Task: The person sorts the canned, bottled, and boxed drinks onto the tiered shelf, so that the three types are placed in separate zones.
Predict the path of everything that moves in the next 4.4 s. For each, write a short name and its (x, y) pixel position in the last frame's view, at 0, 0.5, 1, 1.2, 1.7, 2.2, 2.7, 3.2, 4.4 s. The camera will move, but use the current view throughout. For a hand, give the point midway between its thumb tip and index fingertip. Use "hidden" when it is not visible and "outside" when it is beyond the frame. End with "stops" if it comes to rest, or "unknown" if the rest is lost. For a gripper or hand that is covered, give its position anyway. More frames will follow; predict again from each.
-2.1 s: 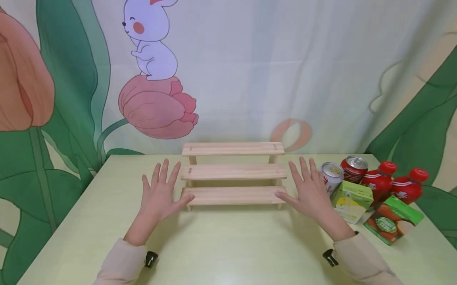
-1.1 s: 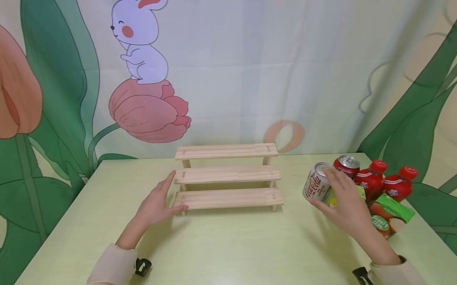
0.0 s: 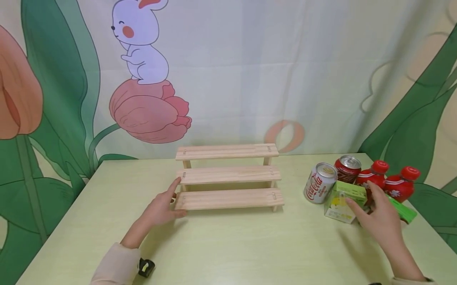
light green and yellow pear juice box: (344, 202) (344, 202) (344, 202) (343, 203) (343, 204) (344, 206) (343, 205) (328, 197) (297, 170)
right hand: (346, 186) (345, 189) (342, 190) (343, 192) (348, 190) (350, 195) (349, 191) (335, 183) (305, 156)

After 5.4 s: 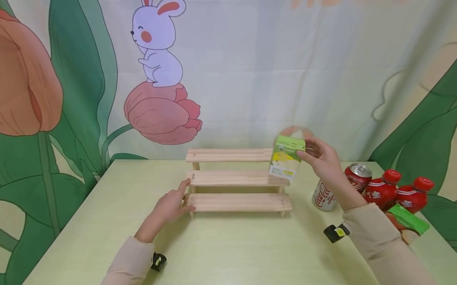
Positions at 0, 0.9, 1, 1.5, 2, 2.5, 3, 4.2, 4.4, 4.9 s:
light green and yellow pear juice box: (287, 158) (263, 147) (261, 146) (251, 143) (238, 139) (227, 140) stops
right hand: (292, 145) (270, 137) (268, 136) (258, 134) (245, 128) (234, 129) (233, 127) (250, 135) (251, 138) (259, 146)

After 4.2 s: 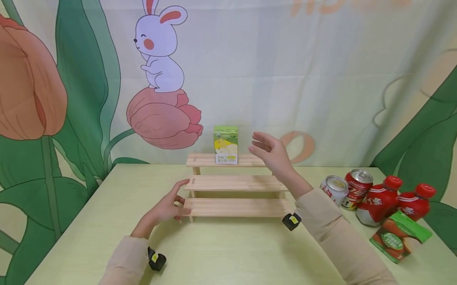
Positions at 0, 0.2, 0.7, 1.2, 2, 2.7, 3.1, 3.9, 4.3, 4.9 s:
right hand: (250, 140) (251, 142) (258, 151) (267, 159) (281, 171) (295, 178) (303, 181) (320, 185) (333, 190) (349, 195)

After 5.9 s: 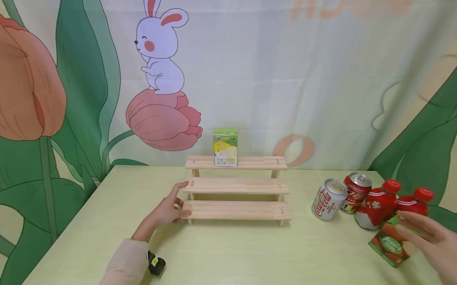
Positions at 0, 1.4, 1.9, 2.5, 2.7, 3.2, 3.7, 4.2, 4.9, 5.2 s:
green and red lychee juice box: (395, 241) (395, 241) (399, 241) (398, 240) (399, 238) (390, 235) (381, 231) (376, 228) (359, 217) (354, 214)
right hand: (381, 210) (413, 225) (405, 227) (405, 224) (407, 222) (398, 219) (389, 213) (385, 208) (367, 199) (361, 195)

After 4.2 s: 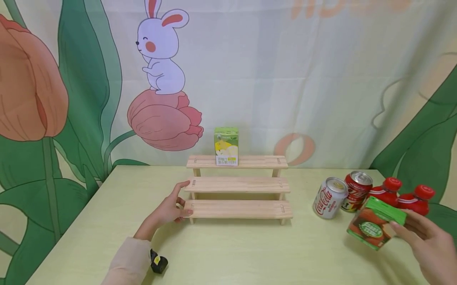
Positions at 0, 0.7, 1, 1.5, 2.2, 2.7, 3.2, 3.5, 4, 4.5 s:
green and red lychee juice box: (376, 222) (361, 212) (356, 209) (347, 203) (329, 187) (316, 176) (307, 167) (299, 163) (291, 158) (280, 153)
right hand: (386, 206) (368, 198) (362, 193) (353, 188) (337, 175) (326, 166) (314, 157) (308, 154) (297, 147) (287, 141)

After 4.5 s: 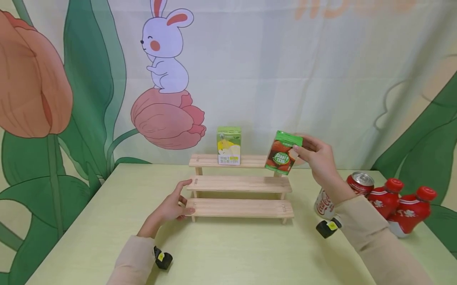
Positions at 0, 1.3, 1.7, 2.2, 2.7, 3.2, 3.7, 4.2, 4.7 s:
green and red lychee juice box: (283, 153) (265, 146) stops
right hand: (289, 141) (271, 133) (267, 133) (267, 133) (274, 134) (281, 137) (286, 141) (295, 148) (305, 159)

